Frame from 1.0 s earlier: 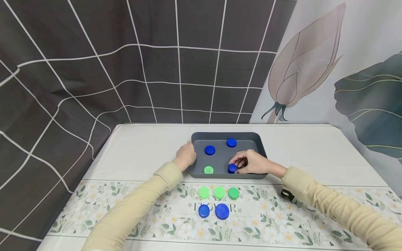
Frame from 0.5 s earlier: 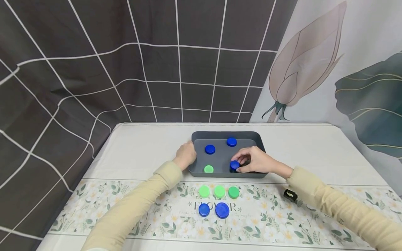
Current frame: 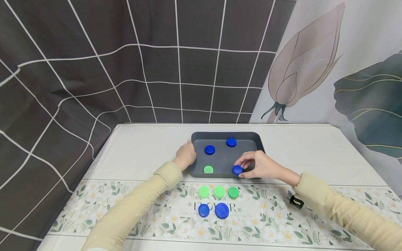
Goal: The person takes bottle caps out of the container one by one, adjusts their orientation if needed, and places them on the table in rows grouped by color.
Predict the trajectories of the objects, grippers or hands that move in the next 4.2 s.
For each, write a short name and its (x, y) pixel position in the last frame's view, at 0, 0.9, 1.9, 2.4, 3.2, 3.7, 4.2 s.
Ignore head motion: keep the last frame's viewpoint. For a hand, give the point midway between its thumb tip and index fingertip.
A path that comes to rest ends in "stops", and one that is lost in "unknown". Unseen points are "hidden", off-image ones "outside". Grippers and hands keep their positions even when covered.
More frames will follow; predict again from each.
small blue bottle cap: (237, 169) (239, 194) (237, 212) stops
right hand: (240, 172) (241, 197) (239, 216) (239, 217) (237, 216) (238, 213) (235, 196)

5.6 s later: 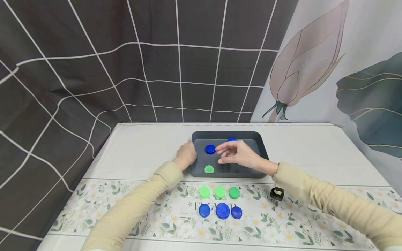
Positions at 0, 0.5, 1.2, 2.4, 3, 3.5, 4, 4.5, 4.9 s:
light green bottle cap: (209, 169) (209, 169) (209, 169) (209, 169) (210, 169) (214, 166) (222, 163) (231, 167) (238, 174)
right hand: (220, 157) (216, 159) (212, 166) (212, 171) (213, 170) (216, 168) (224, 166) (234, 169) (241, 176)

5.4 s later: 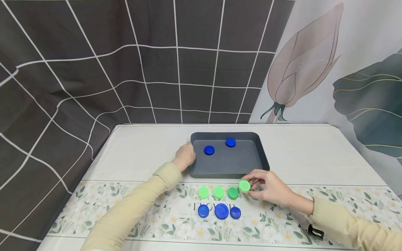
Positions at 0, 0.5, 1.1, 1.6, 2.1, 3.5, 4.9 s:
light green bottle cap: (244, 186) (247, 191) (247, 195) stops
right hand: (246, 188) (250, 194) (250, 196) (251, 197) (251, 197) (243, 147) (235, 140)

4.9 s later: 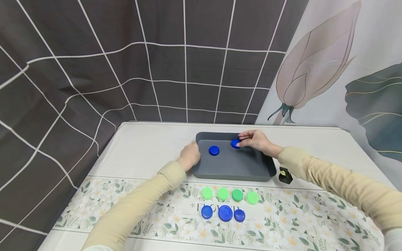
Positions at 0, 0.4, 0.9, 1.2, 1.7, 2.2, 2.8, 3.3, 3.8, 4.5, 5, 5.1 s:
large blue bottle cap: (236, 143) (236, 143) (236, 143) (235, 144) (235, 144) (235, 144) (238, 141) (242, 144) (249, 151) (258, 166) (261, 186) (260, 192)
right hand: (241, 141) (240, 142) (239, 144) (239, 145) (238, 145) (239, 146) (241, 143) (245, 146) (252, 152) (262, 168) (264, 188) (264, 194)

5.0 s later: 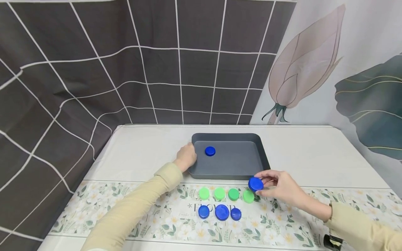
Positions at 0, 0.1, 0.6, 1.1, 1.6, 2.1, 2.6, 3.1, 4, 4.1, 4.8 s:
large blue bottle cap: (256, 184) (255, 190) (254, 211) (254, 217) stops
right hand: (259, 186) (258, 192) (257, 213) (257, 220) (255, 220) (255, 220) (255, 220) (255, 217) (250, 184) (248, 177) (231, 153)

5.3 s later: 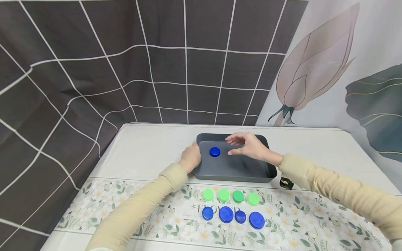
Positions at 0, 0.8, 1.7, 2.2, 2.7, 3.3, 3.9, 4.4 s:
large blue bottle cap: (215, 151) (215, 151) (215, 151) (214, 151) (215, 151) (218, 147) (222, 150) (230, 157)
right hand: (230, 148) (220, 144) (218, 149) (217, 151) (216, 152) (220, 148) (224, 152) (232, 159)

